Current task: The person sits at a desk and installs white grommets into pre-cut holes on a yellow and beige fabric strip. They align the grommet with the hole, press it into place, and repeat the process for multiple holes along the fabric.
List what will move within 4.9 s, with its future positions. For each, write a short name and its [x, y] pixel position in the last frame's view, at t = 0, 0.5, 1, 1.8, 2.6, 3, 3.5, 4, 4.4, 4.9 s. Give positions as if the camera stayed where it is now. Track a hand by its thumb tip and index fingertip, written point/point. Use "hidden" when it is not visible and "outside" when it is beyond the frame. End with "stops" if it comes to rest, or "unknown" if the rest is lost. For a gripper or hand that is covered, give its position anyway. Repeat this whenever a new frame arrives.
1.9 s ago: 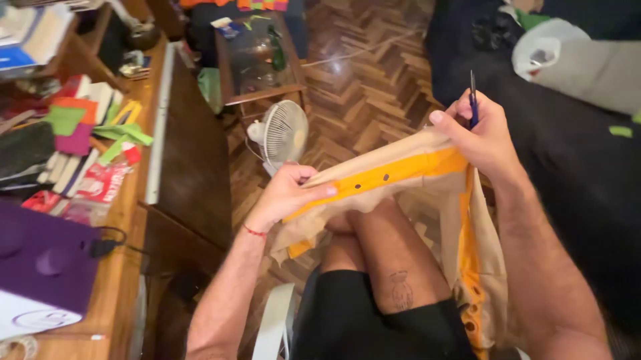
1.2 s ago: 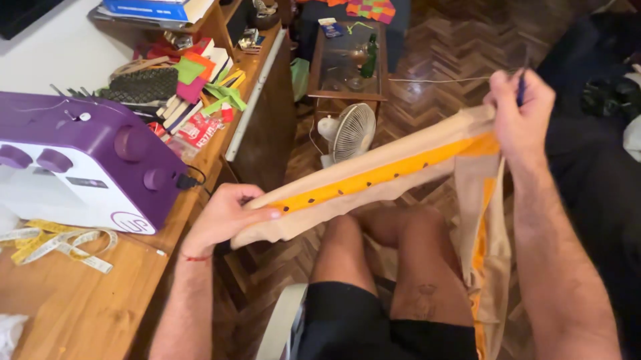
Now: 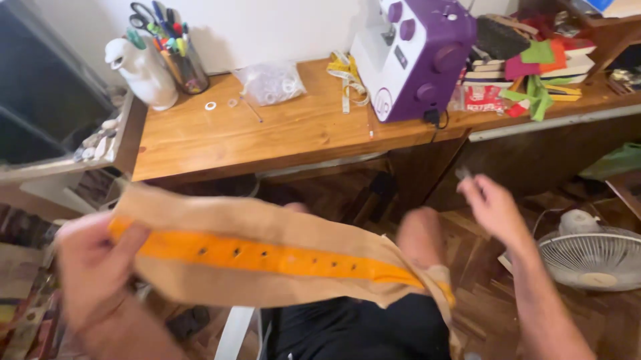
yellow and beige fabric strip: [290, 260] [280, 260] [267, 261] [249, 155] [246, 134] [226, 127] [223, 127] [213, 123] [198, 112] [202, 112]
small blue thread snips: [467, 178] [456, 106] hidden hidden hidden hidden hidden hidden hidden hidden
clear plastic grommet half: [232, 102] [232, 102] [232, 102] [232, 102] [217, 99] [206, 96] [215, 109] [211, 108] [207, 106] [201, 104]
right hand: [462, 182]/[465, 194] [459, 111]/[455, 104] unknown

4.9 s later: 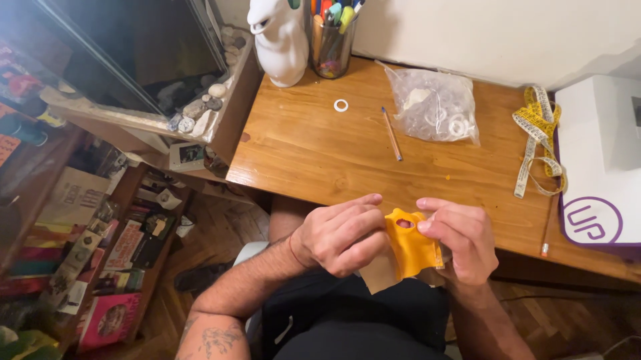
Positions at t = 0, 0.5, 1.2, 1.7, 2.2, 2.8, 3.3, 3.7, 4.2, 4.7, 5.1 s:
yellow and beige fabric strip: [409, 252] [414, 267] [416, 261] [415, 265] [403, 274] [402, 258] [410, 274] [398, 260] [388, 248] [362, 262] [383, 214]
clear plastic grommet half: [404, 223] [410, 237] [411, 233] [411, 239] [400, 246] [404, 228] [411, 238] [405, 231] [388, 221] [353, 231] [364, 213]
left hand: [385, 237]/[391, 238] [396, 249]/[404, 255] [393, 251]/[396, 244] [387, 256]/[400, 246] [384, 261]/[379, 257] [385, 251]/[395, 235] [387, 264]/[405, 244] [379, 251]/[393, 229] [364, 242]/[372, 222] [347, 258]/[354, 239] [374, 256]/[377, 233]
right hand: [419, 228]/[415, 220] [423, 238]/[414, 238] [425, 252]/[432, 237] [420, 241]/[424, 232] [419, 255]/[415, 245] [420, 248]/[419, 245] [437, 267]/[428, 262] [423, 255]/[415, 242] [409, 240]/[405, 227] [358, 254]/[363, 228] [381, 209]/[364, 198]

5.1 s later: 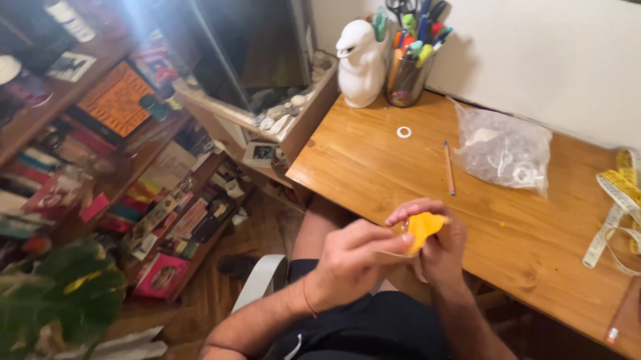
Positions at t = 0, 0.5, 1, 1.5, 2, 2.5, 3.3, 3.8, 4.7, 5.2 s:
yellow and beige fabric strip: [423, 230] [494, 250] [488, 250] [467, 244] [464, 257] [459, 260] [459, 257] [457, 252] [439, 305] [435, 301]
white grommet ring: [404, 131] [408, 132] [405, 165] [400, 220] [452, 222] [453, 223] [448, 229] [442, 238] [429, 276] [421, 269]
clear plastic grommet half: [405, 226] [497, 223] [497, 220] [468, 215] hidden hidden hidden hidden hidden hidden
left hand: [404, 262]/[412, 241] [409, 134]/[409, 126] [397, 177]/[394, 173] [395, 224]/[396, 214] [433, 232]/[449, 230] [427, 237]/[450, 233] [448, 243]/[443, 234] [438, 245]/[435, 237] [405, 282]/[417, 274] [405, 279]/[408, 267]
right hand: [423, 228]/[409, 215] [494, 228]/[478, 216] [502, 219]/[502, 203] [479, 220]/[474, 198] [485, 260]/[460, 220] [469, 254]/[456, 220] [450, 255]/[448, 224] [462, 260]/[451, 232] [432, 291]/[435, 281] [430, 286]/[433, 274]

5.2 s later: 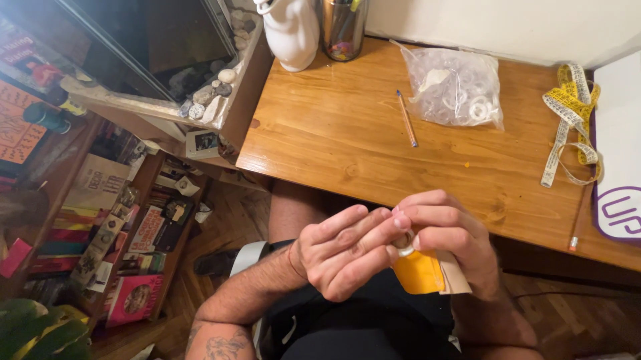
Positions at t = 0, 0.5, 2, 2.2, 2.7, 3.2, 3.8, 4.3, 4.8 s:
yellow and beige fabric strip: [426, 272] [418, 258] [418, 272] [417, 268] [414, 268] [412, 282] [409, 289] [394, 214] [399, 209]
white grommet ring: [404, 243] [398, 229] [420, 244] [422, 239] [419, 234] [412, 251] [411, 257] [400, 199] [398, 184]
left hand: [390, 257]/[390, 244] [376, 241]/[378, 230] [385, 255]/[397, 235] [379, 257]/[396, 234] [378, 260]/[403, 234] [378, 268]/[399, 253] [375, 274]/[403, 258] [389, 209]/[390, 198] [394, 178]/[395, 177]
right hand: [417, 257]/[417, 243] [401, 243]/[418, 236] [434, 252]/[427, 232] [441, 248]/[429, 229] [439, 249]/[437, 231] [437, 271]/[425, 249] [433, 275]/[424, 261] [406, 214]/[400, 213] [402, 199]/[399, 196]

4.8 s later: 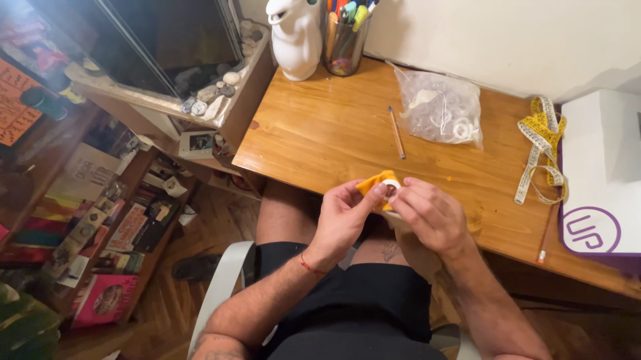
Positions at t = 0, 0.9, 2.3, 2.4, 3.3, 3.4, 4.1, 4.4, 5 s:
yellow and beige fabric strip: [391, 212] [390, 210] [368, 204] [367, 205] [454, 154] [462, 142] [346, 197] [378, 179] [389, 150]
white grommet ring: [391, 189] [379, 187] [369, 180] [369, 180] hidden hidden [418, 90] [402, 108] [415, 106]
left hand: [387, 184]/[388, 184] [381, 182]/[380, 176] [373, 172]/[369, 176] [372, 172]/[367, 176] outside outside [416, 81]/[397, 84] [406, 106]/[404, 93] [418, 101]/[413, 78]
right hand: [394, 201]/[391, 199] [383, 188]/[383, 190] [377, 189]/[385, 205] [375, 187]/[385, 204] [428, 227]/[421, 218] [437, 202]/[454, 204] [382, 245]/[375, 221] [436, 106]/[444, 75] [422, 107]/[420, 101]

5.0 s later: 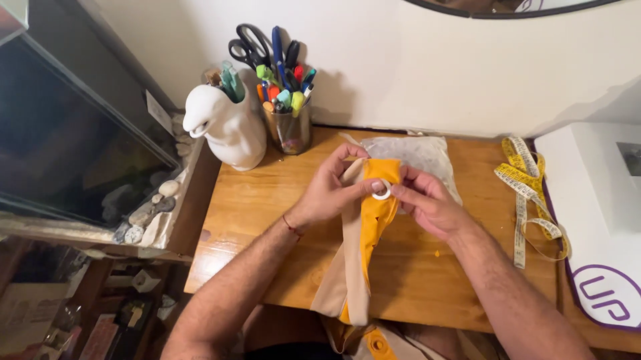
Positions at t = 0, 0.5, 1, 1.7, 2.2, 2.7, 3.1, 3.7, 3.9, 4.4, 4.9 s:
yellow and beige fabric strip: [363, 245] [369, 243] [362, 231] [365, 235] [364, 237] [363, 236] [365, 236] [369, 242] [371, 242] [370, 242] [365, 242]
white grommet ring: [381, 189] [379, 190] [369, 183] [372, 183] [374, 183] [373, 180] [369, 182] [379, 187] [379, 188] [380, 186] [375, 187]
left hand: [382, 186]/[371, 157] [380, 185]/[363, 157] [373, 177]/[361, 151] [376, 177]/[367, 157] [382, 173]/[367, 191] [385, 169]/[368, 186] [373, 180]/[342, 163] [383, 198]/[383, 184] [383, 199]/[381, 183] [382, 194]/[376, 177] [379, 177]/[374, 181]
right hand: [388, 190]/[385, 181] [389, 189]/[384, 181] [384, 185]/[378, 185] [372, 185]/[378, 186] [378, 179]/[387, 195] [370, 174]/[375, 190] [372, 181]/[379, 197] [387, 183]/[392, 200] [380, 182]/[386, 199] [380, 181]/[383, 191] [379, 185]/[382, 193]

